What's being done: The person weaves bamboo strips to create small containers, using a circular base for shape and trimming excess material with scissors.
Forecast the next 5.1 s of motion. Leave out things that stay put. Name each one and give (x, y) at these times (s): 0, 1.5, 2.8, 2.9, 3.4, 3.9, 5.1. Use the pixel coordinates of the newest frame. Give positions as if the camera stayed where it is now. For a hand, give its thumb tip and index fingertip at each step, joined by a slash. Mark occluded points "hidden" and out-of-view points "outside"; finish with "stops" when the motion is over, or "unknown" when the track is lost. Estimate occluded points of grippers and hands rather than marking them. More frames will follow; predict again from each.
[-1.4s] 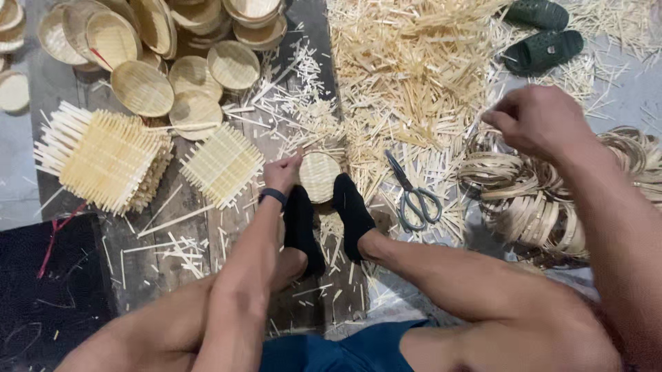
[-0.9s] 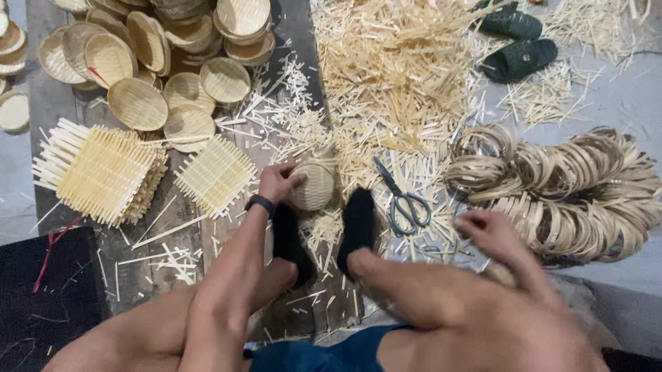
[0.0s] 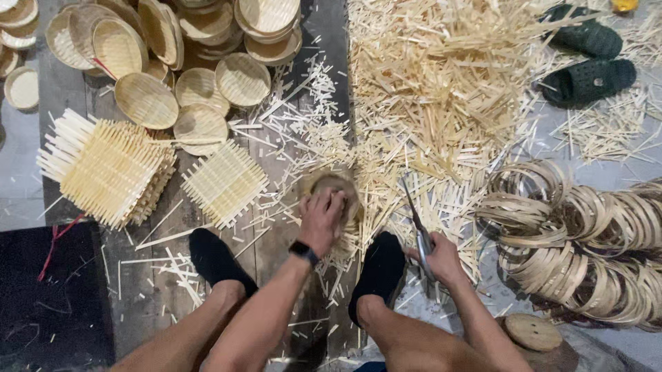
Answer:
metal scissors: (420, 229) (383, 199) (369, 200) (369, 200) (377, 200) (381, 203) (418, 179)
small round woven bamboo basket: (330, 200) (331, 204) (326, 204) (327, 204) (327, 207) (328, 209) (340, 227)
round wooden mold with block handle: (332, 194) (330, 204) (330, 207) (331, 207) (329, 207) (331, 209) (338, 231)
left hand: (339, 216)/(342, 194) (336, 216)/(322, 189) (340, 219)/(328, 191) (338, 220)/(329, 191) (329, 226)/(337, 196) (329, 227)/(332, 198) (329, 208)/(329, 202)
right hand: (408, 250)/(425, 248) (390, 212)/(408, 200) (381, 217)/(400, 202) (383, 215)/(401, 204) (394, 210)/(403, 203) (395, 211)/(408, 203) (353, 218)/(355, 216)

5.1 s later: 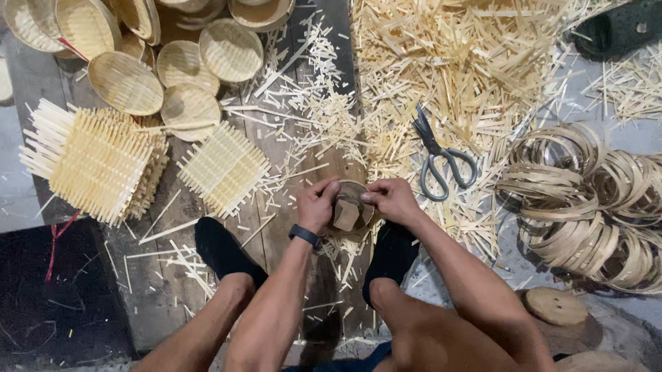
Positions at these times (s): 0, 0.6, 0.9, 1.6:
small round woven bamboo basket: (349, 205) (342, 200) (342, 192) (311, 198)
round wooden mold with block handle: (348, 209) (342, 199) (347, 196) (365, 199)
left hand: (336, 185)/(336, 179) (328, 210)/(333, 211) (331, 200)/(327, 195) (301, 163)/(303, 170)
right hand: (362, 195)/(365, 192) (362, 199)/(363, 205) (363, 188)/(368, 204) (375, 189)/(374, 193)

